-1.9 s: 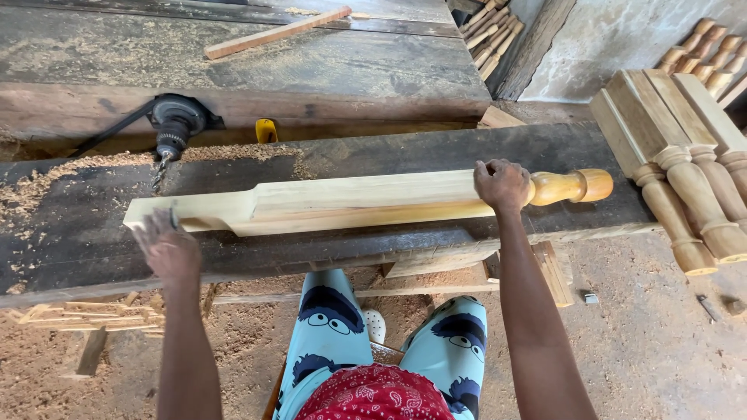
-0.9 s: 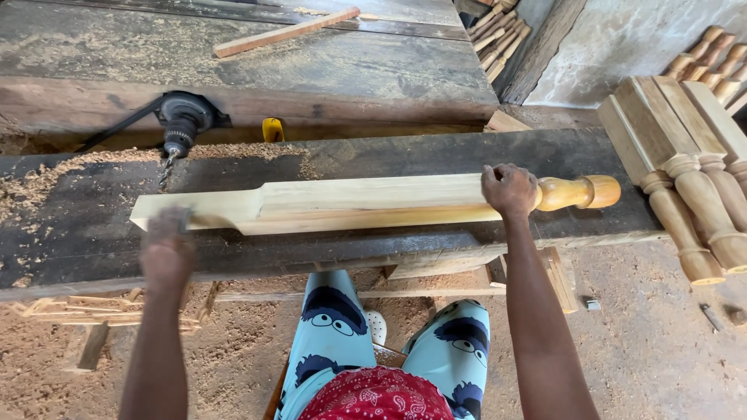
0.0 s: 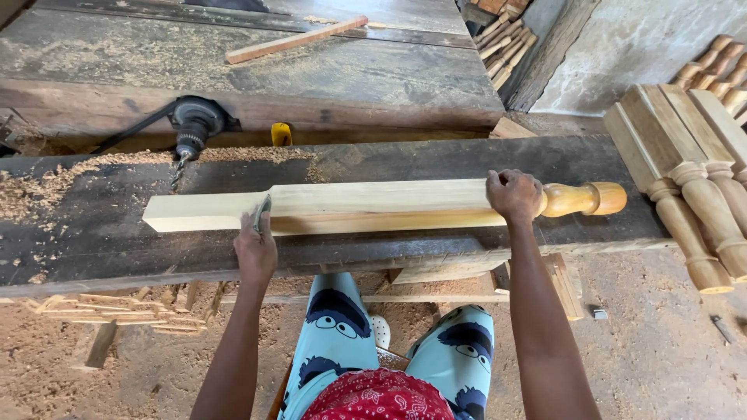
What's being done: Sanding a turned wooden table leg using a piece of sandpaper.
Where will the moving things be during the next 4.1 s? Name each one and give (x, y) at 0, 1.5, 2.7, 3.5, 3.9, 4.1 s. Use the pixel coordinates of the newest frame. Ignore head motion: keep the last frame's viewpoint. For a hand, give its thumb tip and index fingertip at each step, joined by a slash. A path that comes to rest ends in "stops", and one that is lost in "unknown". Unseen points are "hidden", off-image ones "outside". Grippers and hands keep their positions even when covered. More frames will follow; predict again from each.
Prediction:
folded piece of sandpaper: (261, 211) (176, 207) (185, 196) (180, 190) (254, 193) (159, 191)
left hand: (264, 215)/(256, 208) (183, 211)/(182, 190) (190, 201)/(182, 184) (188, 185)/(185, 194) (252, 186)/(253, 195) (181, 191)/(184, 188)

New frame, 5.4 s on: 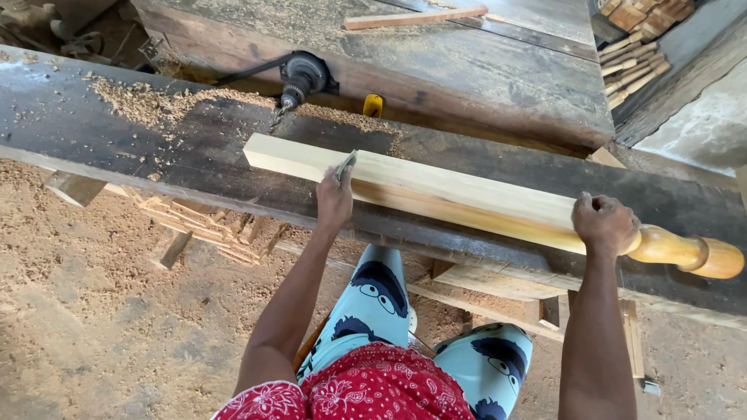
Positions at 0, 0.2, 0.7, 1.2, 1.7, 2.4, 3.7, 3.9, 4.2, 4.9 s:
left hand: (348, 167)/(344, 162) (334, 179)/(331, 167) (342, 174)/(331, 170) (339, 186)/(338, 166) (337, 181)/(336, 165) (349, 170)/(345, 163) (358, 176)/(351, 165) (358, 171)/(349, 162) (349, 176)/(343, 162) (346, 166)/(338, 152)

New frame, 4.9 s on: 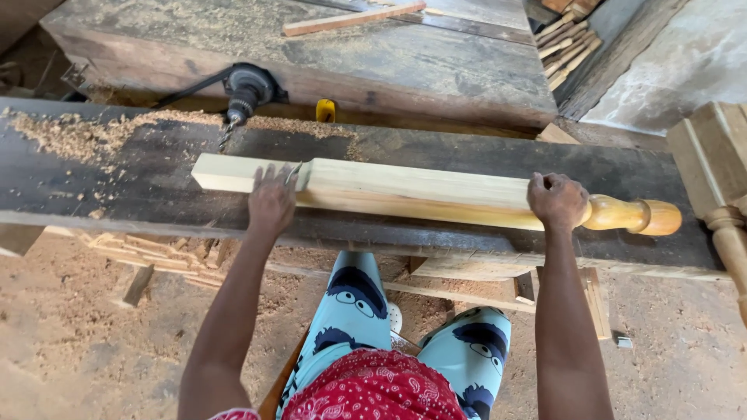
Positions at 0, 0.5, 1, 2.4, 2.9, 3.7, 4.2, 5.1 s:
folded piece of sandpaper: (293, 176) (299, 170) (298, 161) (303, 174) (204, 172) (220, 142) (273, 109) (310, 165)
left hand: (298, 176)/(289, 163) (295, 171)/(288, 168) (299, 160)/(304, 178) (296, 176)/(294, 178) (208, 175)/(195, 155) (205, 137)/(217, 131) (254, 118)/(268, 120) (304, 163)/(301, 157)
right hand: (535, 174)/(544, 181) (531, 174)/(539, 181) (530, 175)/(536, 184) (532, 176)/(538, 184) (530, 173)/(538, 181) (578, 122)/(608, 112) (320, 118)/(333, 98) (372, 163)/(386, 139)

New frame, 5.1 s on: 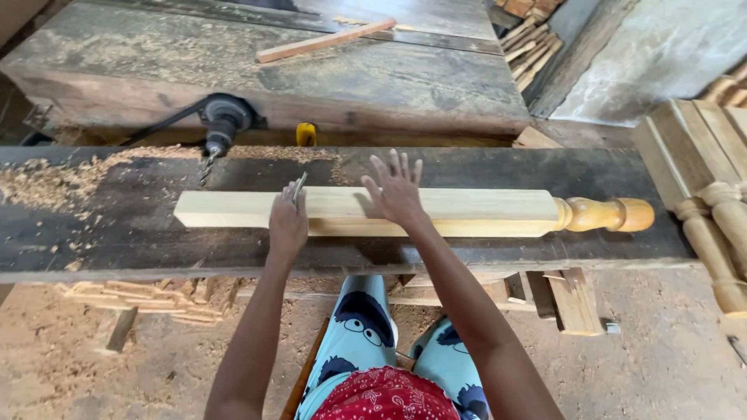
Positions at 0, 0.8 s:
folded piece of sandpaper: (299, 187) (310, 164)
left hand: (293, 185)/(288, 180) (307, 164)/(311, 177)
right hand: (361, 180)/(372, 154) (451, 176)/(456, 180)

